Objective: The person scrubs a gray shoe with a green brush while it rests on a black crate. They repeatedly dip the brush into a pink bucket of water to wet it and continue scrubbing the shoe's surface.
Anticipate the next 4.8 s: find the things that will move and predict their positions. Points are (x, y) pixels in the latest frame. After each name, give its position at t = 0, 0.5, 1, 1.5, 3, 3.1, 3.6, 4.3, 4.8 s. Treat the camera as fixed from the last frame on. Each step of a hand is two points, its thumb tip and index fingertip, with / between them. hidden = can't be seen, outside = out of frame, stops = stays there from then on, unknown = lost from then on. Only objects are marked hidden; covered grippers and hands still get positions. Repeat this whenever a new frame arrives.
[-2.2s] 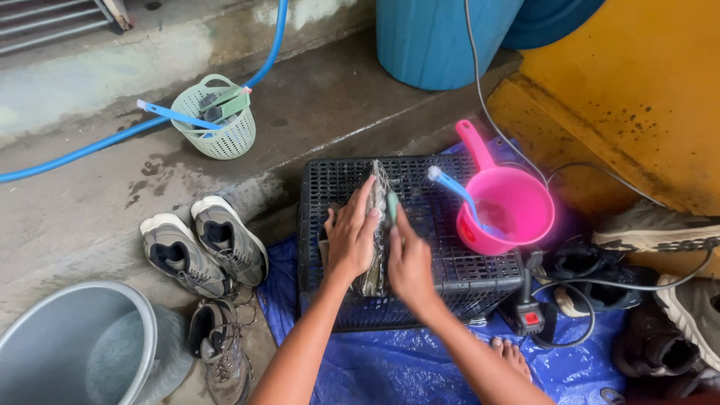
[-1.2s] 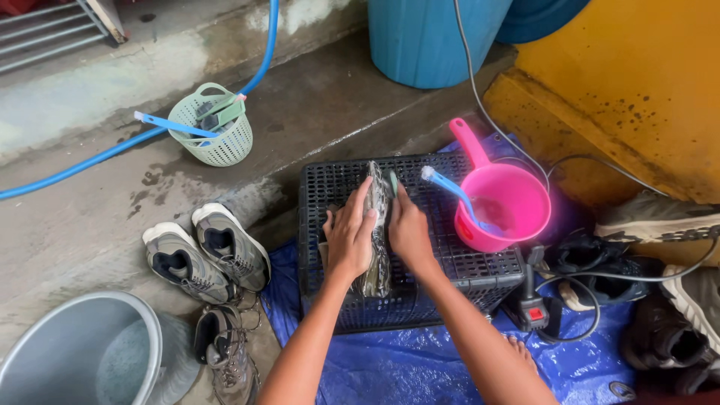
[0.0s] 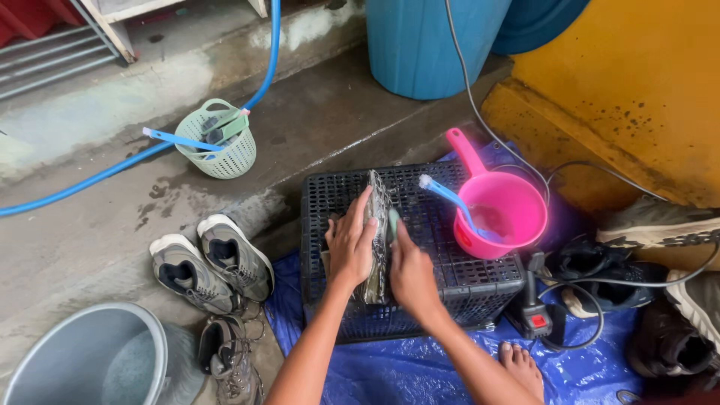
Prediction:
green scrub brush: (394, 223) (395, 209) (395, 205) (392, 187) (387, 187) (388, 183) (395, 198) stops
right hand: (392, 243)/(389, 219) (395, 224)/(392, 205) (396, 224)/(394, 204) (395, 201)/(391, 186) (390, 205)/(388, 186) (394, 195)/(391, 181) (392, 223)/(397, 193) stops

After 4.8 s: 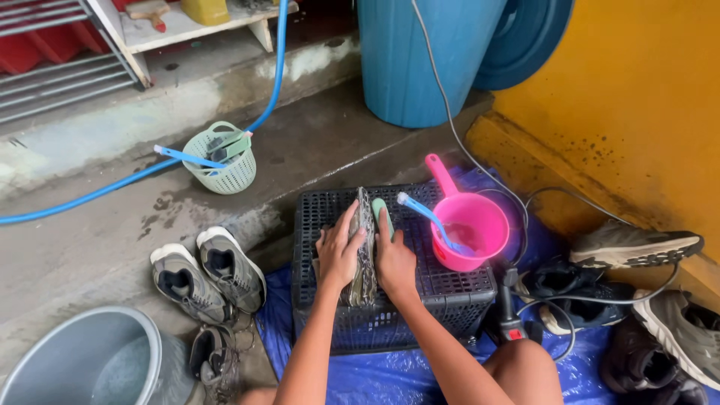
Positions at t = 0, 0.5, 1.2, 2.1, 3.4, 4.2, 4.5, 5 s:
green scrub brush: (380, 213) (377, 214) (376, 208) (381, 223) (378, 228) (373, 194) (379, 231) (379, 206)
right hand: (377, 237)/(382, 210) (380, 234)/(380, 210) (380, 223)/(378, 207) (384, 235)/(379, 220) (380, 247)/(376, 227) (378, 203)/(373, 191) (382, 251)/(379, 232) (380, 223)/(377, 207)

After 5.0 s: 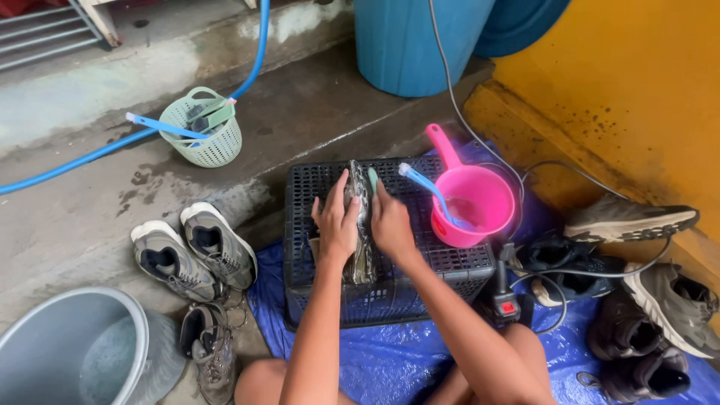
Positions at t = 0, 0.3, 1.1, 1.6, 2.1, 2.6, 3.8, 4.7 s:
green scrub brush: (374, 181) (367, 189) (469, 197) (463, 207) (401, 218) (365, 163) (365, 163) (370, 203)
right hand: (375, 199)/(372, 181) (370, 207)/(370, 186) (478, 209)/(482, 199) (471, 209)/(474, 203) (414, 245)/(402, 217) (368, 177)/(364, 162) (368, 175)/(364, 163) (375, 228)/(373, 205)

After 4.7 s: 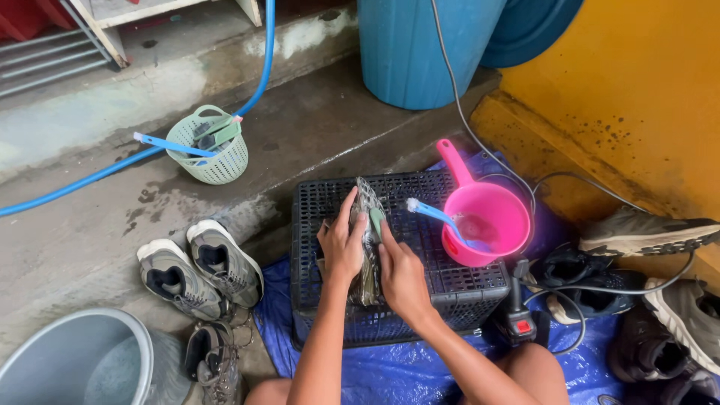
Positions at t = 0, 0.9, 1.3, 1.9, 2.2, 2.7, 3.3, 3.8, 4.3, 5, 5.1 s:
gray soapy shoe: (364, 246) (364, 248) (364, 247) (362, 246) (365, 247) (365, 247) (367, 247) (368, 244) (357, 261) stops
green scrub brush: (378, 222) (362, 178) (378, 229) (376, 225) (364, 173) (374, 202) (381, 216) (393, 237) (387, 183) (387, 189) (389, 204)
left hand: (364, 214)/(354, 186) (359, 213)/(353, 187) (362, 214)/(355, 186) (362, 213)/(353, 186) (363, 215)/(352, 186) (363, 214)/(353, 185) (376, 220)/(356, 185) (375, 230)/(361, 181) (373, 246)/(373, 197) (371, 241)/(368, 196) (373, 240)/(368, 196)
right hand: (384, 248)/(381, 224) (369, 198)/(366, 176) (384, 245)/(380, 223) (384, 247)/(380, 219) (370, 185)/(367, 169) (378, 222)/(376, 202) (383, 234)/(380, 215) (399, 255)/(395, 234) (389, 201)/(388, 181) (391, 208)/(388, 189) (389, 228)/(388, 205)

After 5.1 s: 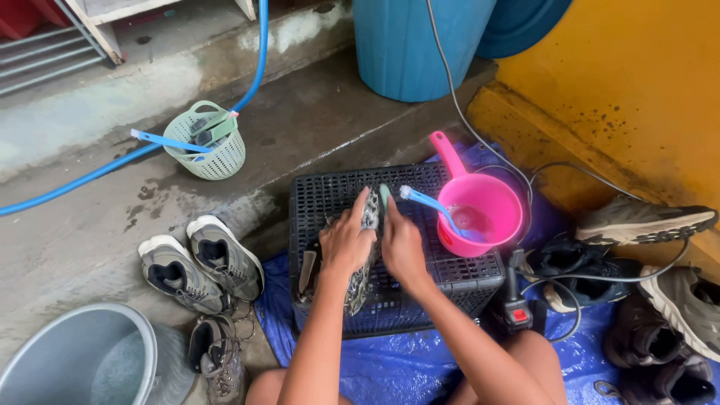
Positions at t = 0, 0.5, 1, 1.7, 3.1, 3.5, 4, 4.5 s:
green scrub brush: (385, 197) (386, 186) (379, 180) (389, 192) (385, 248) (390, 216) (392, 199) (384, 188)
left hand: (369, 232)/(364, 189) (370, 236)/(364, 191) (368, 234)/(365, 189) (369, 216)/(366, 188) stops
right hand: (385, 220)/(384, 197) (387, 203)/(385, 187) (384, 197)/(380, 178) (388, 213)/(392, 193) (389, 288)/(396, 255) (386, 250)/(398, 223) (391, 233)/(399, 210) (376, 213)/(389, 198)

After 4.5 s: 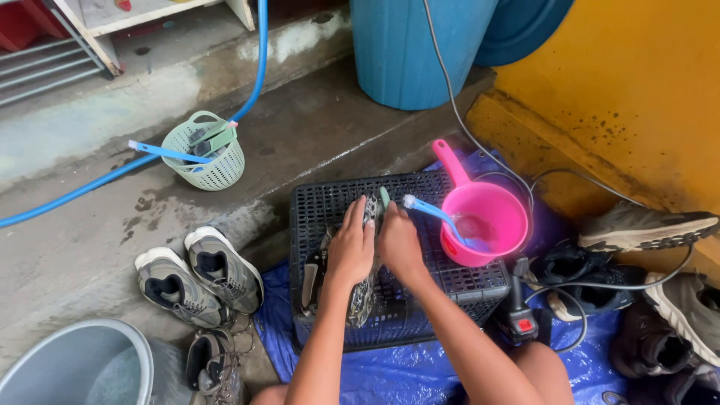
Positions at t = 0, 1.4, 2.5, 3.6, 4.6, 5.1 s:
green scrub brush: (385, 197) (384, 202) (375, 189) (387, 250) (383, 194) (377, 191)
right hand: (377, 222)/(390, 208) (383, 217)/(382, 202) (379, 208)/(380, 191) (390, 273)/(392, 251) (386, 210)/(386, 196) (378, 203)/(375, 186)

